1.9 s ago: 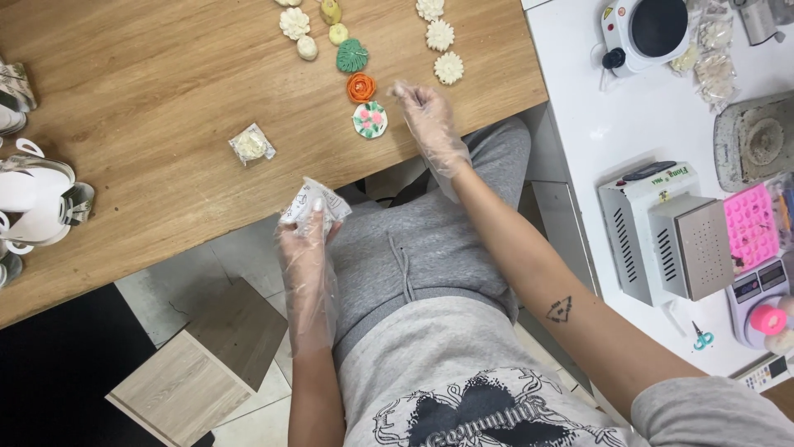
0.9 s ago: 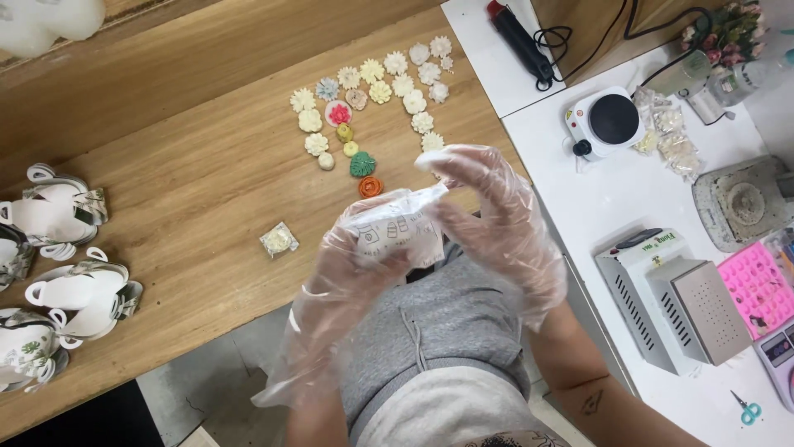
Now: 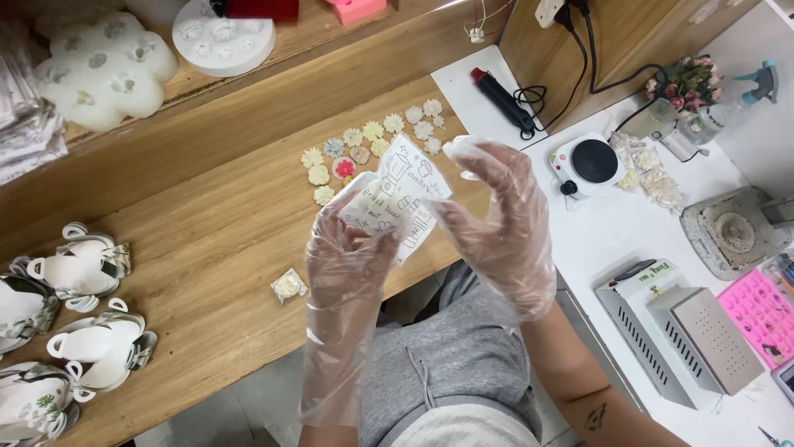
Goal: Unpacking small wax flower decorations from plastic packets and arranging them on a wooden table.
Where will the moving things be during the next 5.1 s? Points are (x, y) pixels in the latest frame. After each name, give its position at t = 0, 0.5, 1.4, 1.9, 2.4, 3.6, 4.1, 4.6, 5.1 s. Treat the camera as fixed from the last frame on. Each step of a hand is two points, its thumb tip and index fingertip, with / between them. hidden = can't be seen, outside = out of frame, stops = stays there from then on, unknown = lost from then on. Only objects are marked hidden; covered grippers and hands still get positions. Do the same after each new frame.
printed plastic packet: (397, 196) (399, 221) (386, 206) (361, 206) (373, 207) (400, 202) (410, 207) (409, 223) (404, 241)
pale yellow wax flower: hidden hidden hidden hidden hidden (375, 211) (395, 222) (394, 240) (389, 256)
left hand: (400, 232)/(364, 183) (415, 225)/(396, 178) (398, 216)/(381, 188) (365, 216)/(352, 194) (377, 212)/(364, 188) (356, 191)/(349, 149) (375, 207)/(357, 160) (379, 224)/(371, 193) (378, 235)/(371, 207)
right hand: (426, 206)/(453, 151) (419, 197)/(405, 172) (424, 185)/(434, 163) (439, 175)/(458, 184) (415, 178)/(436, 187) (446, 232)/(441, 215) (445, 231)/(439, 214) (447, 241)/(440, 228) (451, 234)/(430, 229)

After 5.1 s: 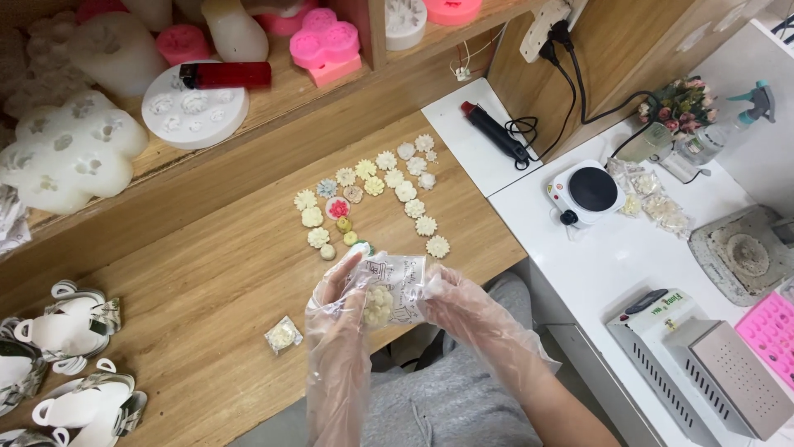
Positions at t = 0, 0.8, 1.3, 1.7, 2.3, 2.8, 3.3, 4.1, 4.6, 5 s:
printed plastic packet: (391, 288) (384, 292) (380, 286) (383, 285) (398, 299) (375, 295) (271, 374) (264, 400) (263, 400) (271, 388)
pale yellow wax flower: (376, 304) (364, 304) (360, 295) (369, 302) (400, 319) (401, 301) (397, 243) (385, 221) (378, 202) (378, 202)
left hand: (364, 284)/(356, 254) (377, 301)/(355, 261) (381, 295)/(364, 258) (355, 274)/(356, 251) (390, 294)/(394, 255) (350, 280)/(350, 256) (236, 368)/(229, 354) (228, 398)/(222, 382) (228, 398)/(219, 381) (236, 385)/(229, 370)
right hand: (437, 279)/(417, 273) (427, 284)/(425, 286) (433, 277)/(433, 278) (447, 271)/(418, 274) (413, 312)/(393, 305) (410, 302)/(398, 305) (404, 249)/(396, 252) (386, 235)/(389, 230) (376, 215)/(379, 209) (382, 223)/(381, 218)

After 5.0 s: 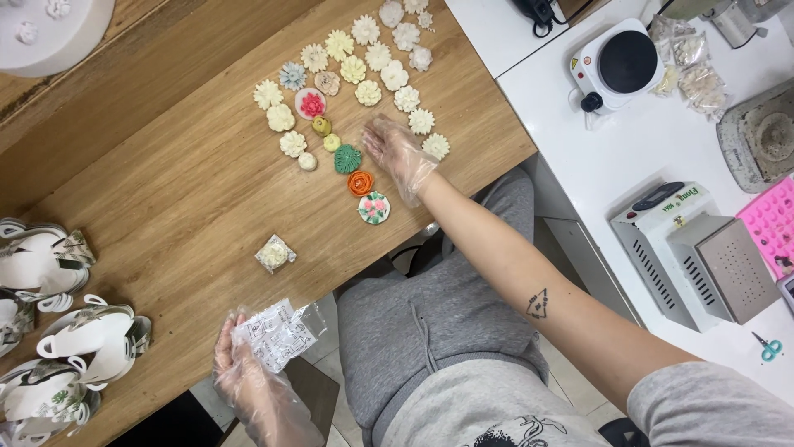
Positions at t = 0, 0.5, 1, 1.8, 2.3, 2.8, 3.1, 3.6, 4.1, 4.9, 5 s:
printed plastic packet: (278, 334) (297, 308) (390, 246) (409, 278) (413, 284) (397, 296) (392, 284) (369, 299) (238, 276) (325, 250) (325, 250)
left hand: (239, 338)/(229, 322) (264, 314)/(244, 293) (380, 268)/(339, 244) (398, 274)/(373, 238) (403, 274)/(394, 258) (375, 286)/(374, 285) (363, 309)/(354, 287) (355, 307)/(359, 307) (247, 290)/(256, 289) (308, 268)/(328, 290) (305, 277)/(321, 306)
right hand: (377, 122)/(375, 114) (378, 226)/(368, 224) (390, 269)/(387, 240) (422, 266)/(420, 258) (423, 258)/(419, 252) (412, 273)/(414, 272) (413, 267)/(416, 268) (389, 280)/(391, 282) (412, 280)/(405, 276) (426, 278)/(421, 276) (435, 277)/(429, 274)

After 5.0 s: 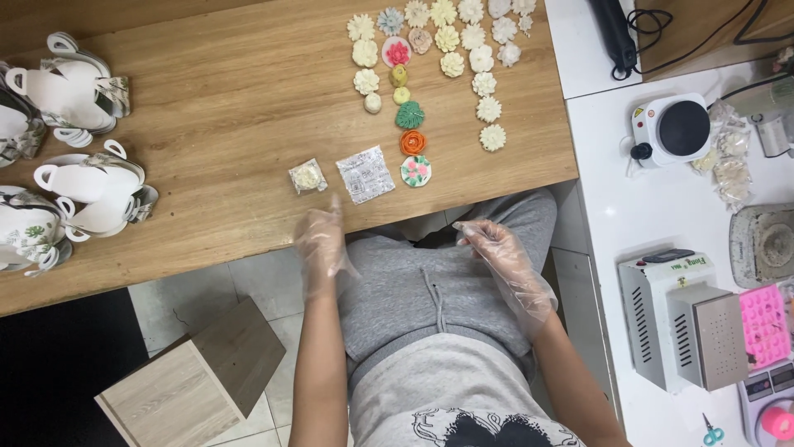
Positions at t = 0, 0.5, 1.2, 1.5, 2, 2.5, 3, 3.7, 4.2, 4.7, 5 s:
printed plastic packet: (308, 178) (314, 168) (436, 193) (436, 203) (437, 205) (479, 169) (487, 150) (468, 179) (473, 199) (474, 197) (463, 170)
cream wax flower: (306, 178) (313, 168) (430, 194) (428, 203) (432, 200) (464, 164) (477, 149) (461, 180) (462, 199) (449, 185) (437, 173)
left hand: (337, 194)/(338, 230) (328, 170)/(306, 158) (436, 197)/(434, 185) (441, 209)/(433, 191) (436, 178)/(454, 186) (477, 124)/(510, 121) (489, 152)/(494, 118) (471, 175)/(444, 136) (478, 213)/(501, 182) (483, 220)/(487, 199) (473, 189)/(473, 173)
right hand: (466, 231)/(458, 231) (462, 223)/(456, 222) (478, 212)/(461, 182) (476, 219)/(464, 184) (459, 222)/(467, 187) (522, 191)/(518, 141) (499, 195)/(516, 148) (499, 202)/(502, 191) (515, 192)/(516, 192) (541, 172)/(545, 168) (490, 200)/(506, 169)

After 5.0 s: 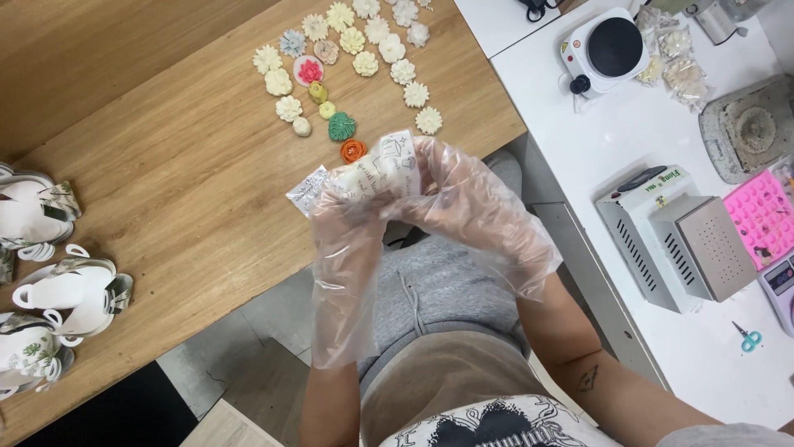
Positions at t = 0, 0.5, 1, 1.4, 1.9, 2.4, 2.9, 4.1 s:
printed plastic packet: (378, 174) (388, 204) (390, 215) (397, 252) (388, 262) (374, 190) (400, 199) (421, 174)
cream wax flower: (362, 183) (353, 206) hidden hidden hidden hidden hidden hidden
left hand: (388, 191)/(384, 176) (383, 222)/(375, 200) (390, 221)/(375, 189) (398, 248)/(389, 213) (379, 247)/(377, 210) (376, 218)/(355, 179) (411, 218)/(400, 184) (428, 218)/(435, 181)
right hand: (395, 201)/(406, 163) (428, 181)/(419, 176) (413, 208)/(400, 129) (423, 215)/(415, 188) (439, 209)/(441, 186) (419, 189)/(419, 163) (416, 210)/(431, 166) (443, 196)/(453, 172)

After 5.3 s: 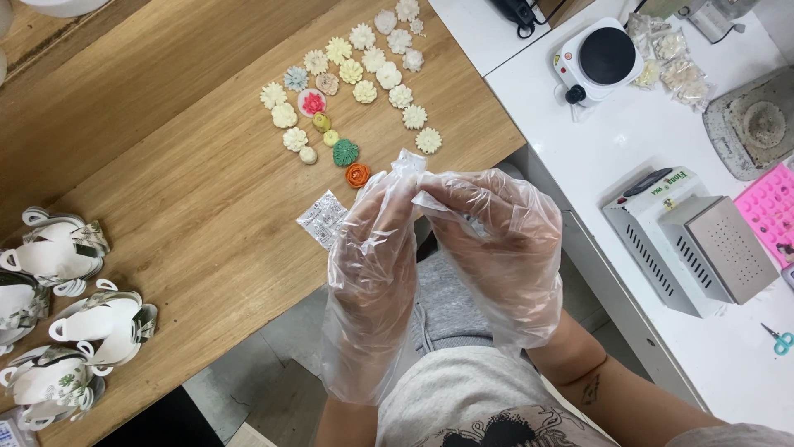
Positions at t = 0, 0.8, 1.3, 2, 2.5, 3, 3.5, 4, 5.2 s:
printed plastic packet: (402, 181) (402, 203) (383, 206) (368, 192) (372, 208) (359, 199) (363, 210) (385, 225) (291, 217)
cream wax flower: hidden hidden hidden hidden hidden hidden hidden (371, 201) (405, 192)
left hand: (406, 221)/(412, 186) (399, 228)/(398, 191) (395, 225)/(367, 186) (381, 198)/(347, 151) (361, 206)/(332, 158) (346, 187)/(308, 152) (338, 186)/(313, 154) (311, 175)/(386, 152) (241, 235)/(254, 203)
right hand: (425, 210)/(425, 182) (434, 168)/(439, 153) (398, 178)/(424, 146) (417, 172)/(429, 167) (438, 174)/(443, 164) (430, 200)/(418, 171) (419, 209)/(408, 199) (408, 258)/(397, 231) (416, 189)/(405, 189)

